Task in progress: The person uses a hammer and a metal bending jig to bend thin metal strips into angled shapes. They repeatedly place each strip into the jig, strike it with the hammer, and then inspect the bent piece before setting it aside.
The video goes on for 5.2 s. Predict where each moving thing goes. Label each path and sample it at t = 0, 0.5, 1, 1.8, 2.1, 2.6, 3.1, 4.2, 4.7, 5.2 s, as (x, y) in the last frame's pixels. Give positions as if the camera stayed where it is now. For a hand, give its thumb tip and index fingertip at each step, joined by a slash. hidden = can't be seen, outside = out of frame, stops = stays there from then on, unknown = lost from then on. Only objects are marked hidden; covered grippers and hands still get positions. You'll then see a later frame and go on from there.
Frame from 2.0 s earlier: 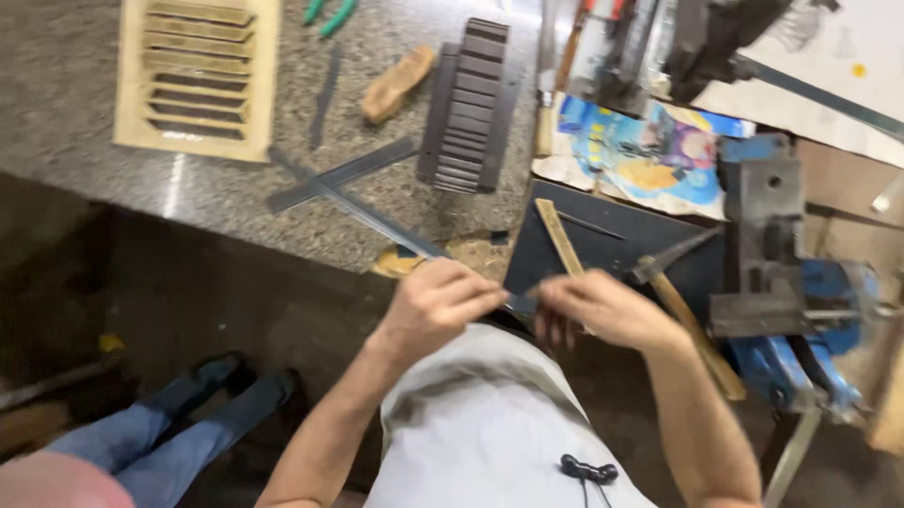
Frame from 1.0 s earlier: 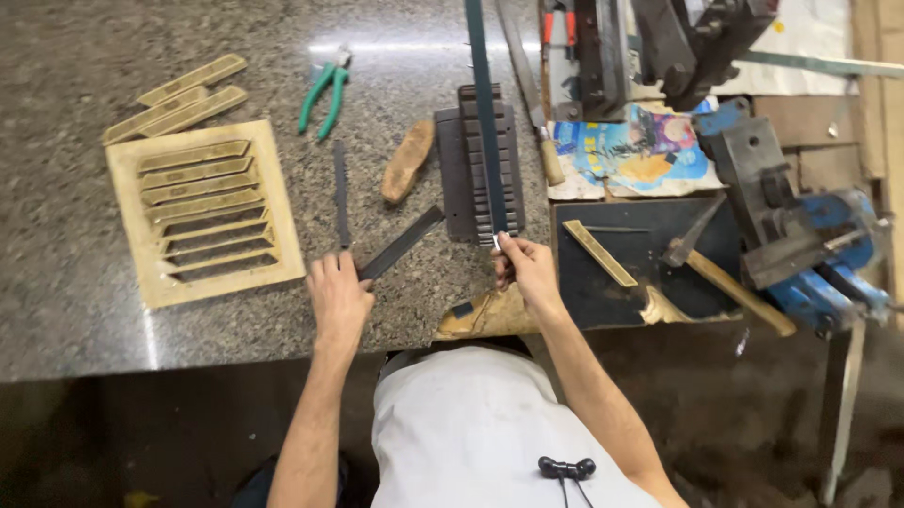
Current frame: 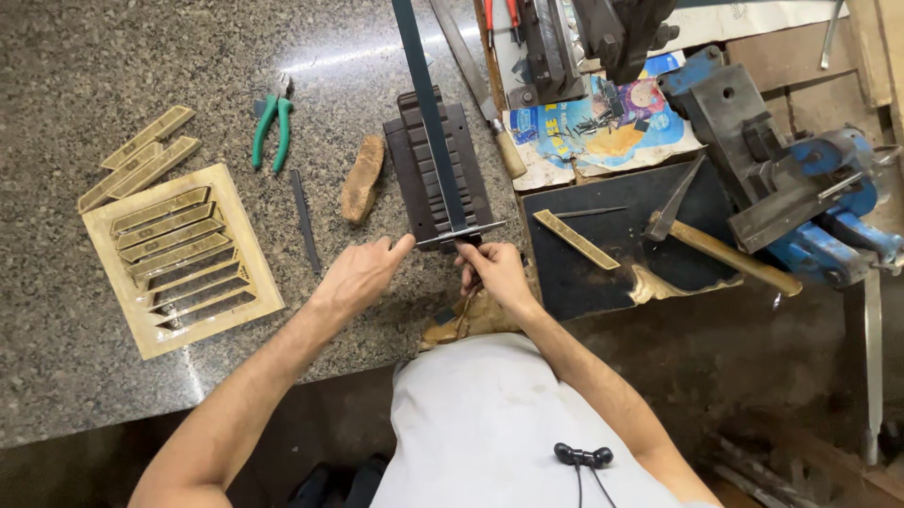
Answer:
long thin steel strip: (428, 106) (415, 131) stops
dark flat metal bar: (449, 236) (448, 235) (442, 241) (438, 242) (438, 242) (442, 241) (444, 242) (444, 242) (434, 249) (355, 259)
wooden-handled hammer: (720, 253) (720, 253) (678, 277) (536, 296) (529, 299) (526, 300) (550, 285) (595, 268) (598, 271) (652, 261)
left hand: (387, 259)/(401, 243) (386, 262)/(401, 248) (387, 267)/(405, 245) (387, 267)/(403, 247) (387, 265)/(402, 246) (390, 263)/(404, 245) (385, 265)/(407, 243) (393, 267)/(409, 245) (392, 268)/(405, 250) (346, 292)/(332, 288)
right hand: (463, 245)/(461, 266) (615, 239)/(624, 234) (663, 277)/(680, 261) (523, 297)/(523, 264) (512, 295)/(511, 263) (511, 298)/(511, 266) (529, 300)/(542, 252) (545, 300)/(556, 274) (571, 292)/(583, 249) (580, 253)/(585, 225)

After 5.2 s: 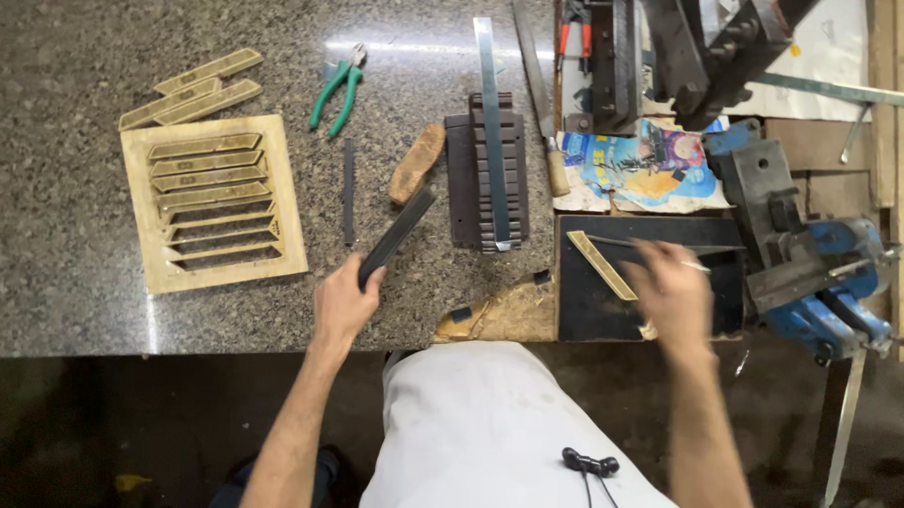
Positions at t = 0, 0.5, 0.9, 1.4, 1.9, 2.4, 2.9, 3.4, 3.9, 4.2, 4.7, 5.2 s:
long thin steel strip: (492, 134) (489, 173) (473, 142) (497, 136) (505, 150) (519, 139) (569, 206) (717, 356) (725, 342) (757, 355) (896, 425) (848, 387)
dark flat metal bar: (393, 240) (391, 260) stops
wooden-handled hammer: (671, 296) (688, 313) (688, 313) (688, 313) (688, 313) (688, 313) (688, 313) (688, 313) (686, 312) (717, 384) (806, 503) (823, 491)
angled wooden slat: (602, 265) (602, 265) (603, 261) (557, 225) (529, 242) (589, 240) (612, 252) stops
left hand: (381, 270)/(366, 264) (458, 259)/(456, 241) (512, 254)/(509, 224) (541, 275)/(531, 240) (561, 289)/(542, 245) (541, 265)/(530, 252) (597, 280)/(581, 262) (718, 380)/(712, 358) (653, 349)/(647, 354) (676, 356)/(674, 362) (827, 400)/(815, 405) (828, 375)/(811, 375)
right hand: (619, 274)/(630, 248) (539, 276)/(531, 264) (587, 282)/(617, 258) (572, 284)/(577, 257) (567, 302)/(565, 280) (605, 281)/(610, 263) (658, 335)/(677, 305) (706, 377)/(698, 372) (681, 304)/(710, 290) (743, 372)/(737, 356) (847, 501)/(847, 485) (866, 491)/(888, 480)

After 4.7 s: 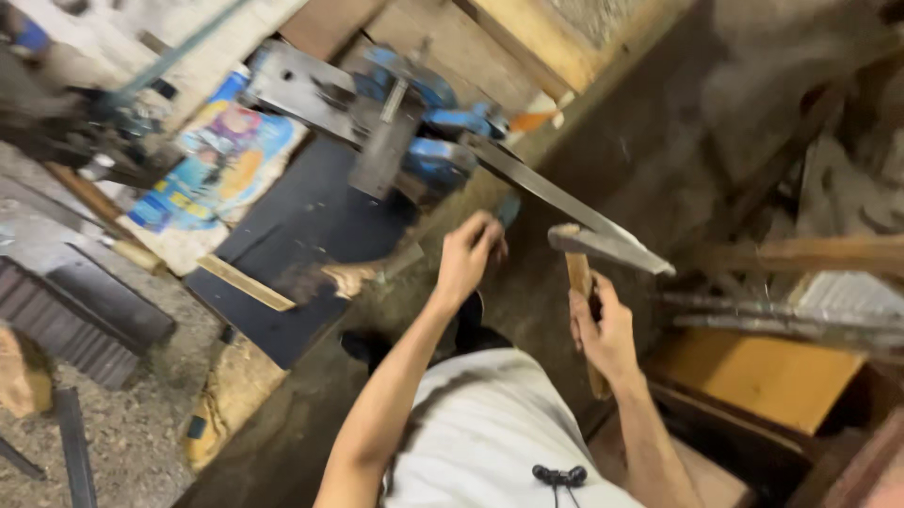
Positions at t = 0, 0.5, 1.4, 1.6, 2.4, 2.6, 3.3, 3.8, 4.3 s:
long thin steel strip: (500, 226) (495, 200) (507, 197) (512, 201) (509, 201) (499, 199) (500, 210) (428, 261) hidden
wooden-handled hammer: (583, 303) (600, 274) (589, 228) (584, 231) (589, 246) (587, 235) (564, 224) (528, 271) (380, 283)
left hand: (491, 226)/(494, 236) (519, 180)/(515, 188) (529, 179)/(526, 192) (531, 182)/(525, 193) (525, 182)/(519, 193) (523, 181)/(517, 194) (529, 181)/(519, 195) (422, 266)/(414, 267) (200, 407)/(194, 411)
right hand: (568, 296)/(572, 275) (595, 262)/(611, 232) (575, 219)/(585, 193) (576, 225)/(589, 194) (576, 233)/(593, 202) (577, 234)/(592, 213) (559, 216)/(571, 184) (510, 271)/(509, 221) (338, 286)/(321, 251)

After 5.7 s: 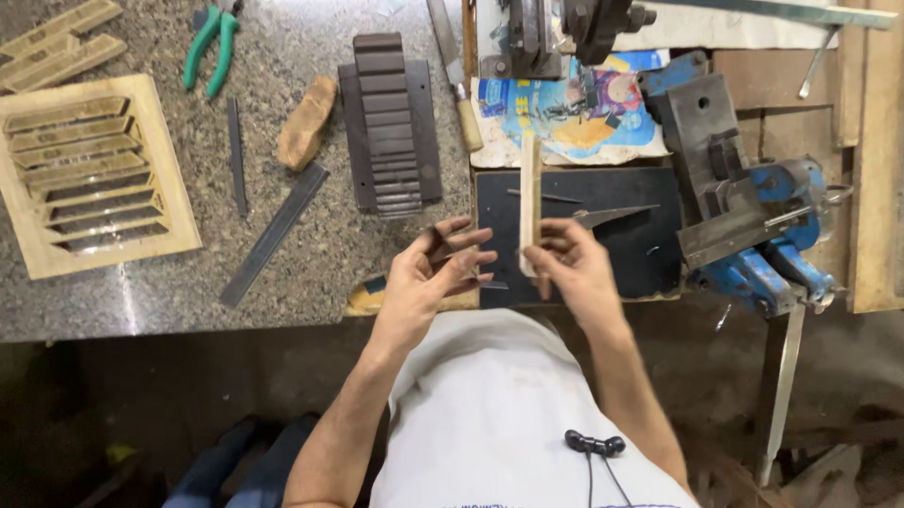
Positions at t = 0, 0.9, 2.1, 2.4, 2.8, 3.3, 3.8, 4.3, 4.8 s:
long thin steel strip: (441, 254) (444, 181) (440, 177) (448, 171) (439, 176) (276, 164) (348, 98) (368, 119) (383, 127)
wooden-handled hammer: (593, 268) (593, 268) (593, 268) (593, 268) (593, 268) (602, 267) (540, 300) (435, 295) (413, 288)
angled wooden slat: (530, 205) (489, 240) (487, 246) (495, 242) (481, 235) (505, 209) stops
left hand: (467, 251)/(470, 218) (514, 284)/(512, 239) (515, 284)/(510, 242) (527, 281)/(517, 239) (519, 271)/(507, 237) (405, 225)/(404, 205) (376, 173)/(368, 146) (381, 187)/(375, 165) (390, 187)/(382, 165)
right hand: (528, 252)/(532, 230) (531, 300)/(530, 280) (532, 304)/(530, 284) (544, 303)/(542, 283) (539, 289)/(534, 268) (566, 255)/(583, 233) (512, 347)/(551, 318) (420, 350)/(458, 316) (410, 350)/(435, 315)

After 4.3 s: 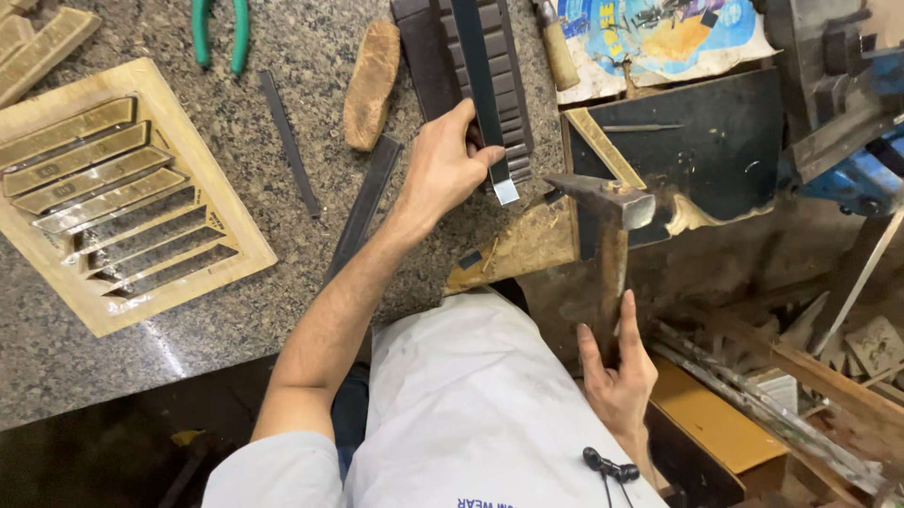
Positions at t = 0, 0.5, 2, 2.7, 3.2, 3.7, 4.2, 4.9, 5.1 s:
long thin steel strip: (476, 63) (487, 71) (496, 69) (504, 70) (484, 64) (488, 67) (554, 78) (542, 61) (552, 40)
wooden-handled hammer: (610, 275) (583, 271) (563, 275) (565, 293) (580, 271) (738, 197) (729, 189) stops
angled wooden slat: (605, 148) (605, 148) (605, 148) (605, 148) (605, 148) (605, 148) (605, 148) (636, 125) (594, 146)
thin metal scriber: (643, 127) (643, 127) (643, 127) (643, 127) (643, 127) (646, 132) (681, 125) stops
left hand: (501, 152)/(487, 124) (503, 147)/(487, 120) (510, 143)/(497, 112) (513, 146)/(500, 113) (507, 148)/(494, 111) (548, 164)/(548, 127) (646, 215)/(620, 170) (642, 213)/(614, 167) (671, 217)/(643, 167)
right hand: (581, 329)/(627, 290) (567, 329)/(604, 294) (548, 329)/(581, 299) (549, 331)/(578, 299) (574, 322)/(603, 288) (725, 230)/(754, 200) (667, 243)/(680, 234) (675, 204)/(679, 171) (673, 219)/(673, 195)

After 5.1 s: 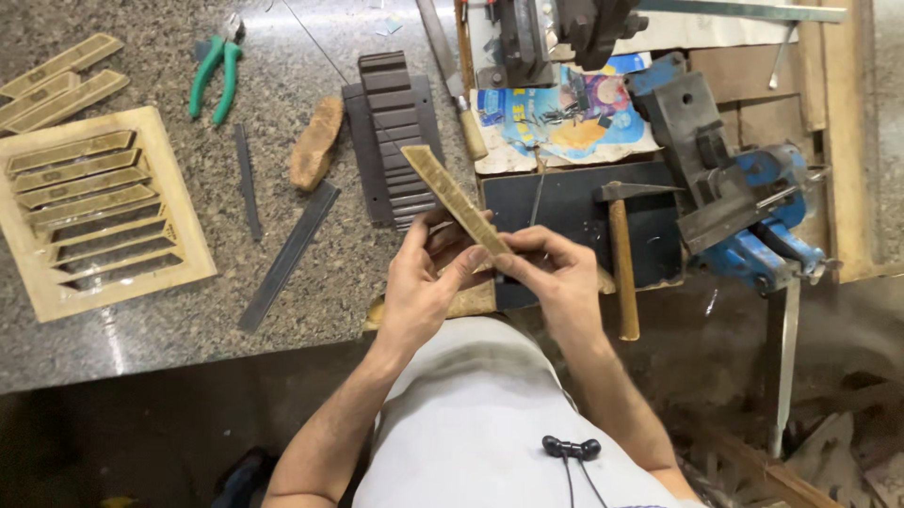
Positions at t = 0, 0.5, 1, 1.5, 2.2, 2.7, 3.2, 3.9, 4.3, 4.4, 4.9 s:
long thin steel strip: (370, 116) (365, 120) (339, 113) (422, 147) (504, 239) (512, 239) (598, 209) hidden hidden hidden hidden
angled wooden slat: (458, 205) (456, 211) (458, 219) (491, 207) (493, 224) (494, 230) (536, 237) (498, 239) stops
steel lever of the blue bender: (785, 364) (785, 364) (785, 364) (785, 364) (785, 364) (785, 364) (785, 364) (703, 367) (706, 373) (703, 368) (699, 369)
left hand: (478, 249)/(467, 214) (477, 251)/(461, 212) (491, 263)/(471, 225) (518, 265)/(494, 205) (489, 244)/(512, 224) (474, 238)/(500, 229) (569, 225)/(633, 193) (655, 165)/(702, 133) (644, 166)/(682, 137) stops
right hand: (505, 260)/(506, 242) (510, 272)/(502, 254) (510, 290)/(527, 259) (556, 286)/(583, 255) (551, 277)/(565, 251) (529, 262)/(541, 235) (876, 434)/(846, 371) (714, 409)/(717, 418) (735, 432)/(742, 441) (729, 426)/(734, 432) (723, 421)/(724, 423)

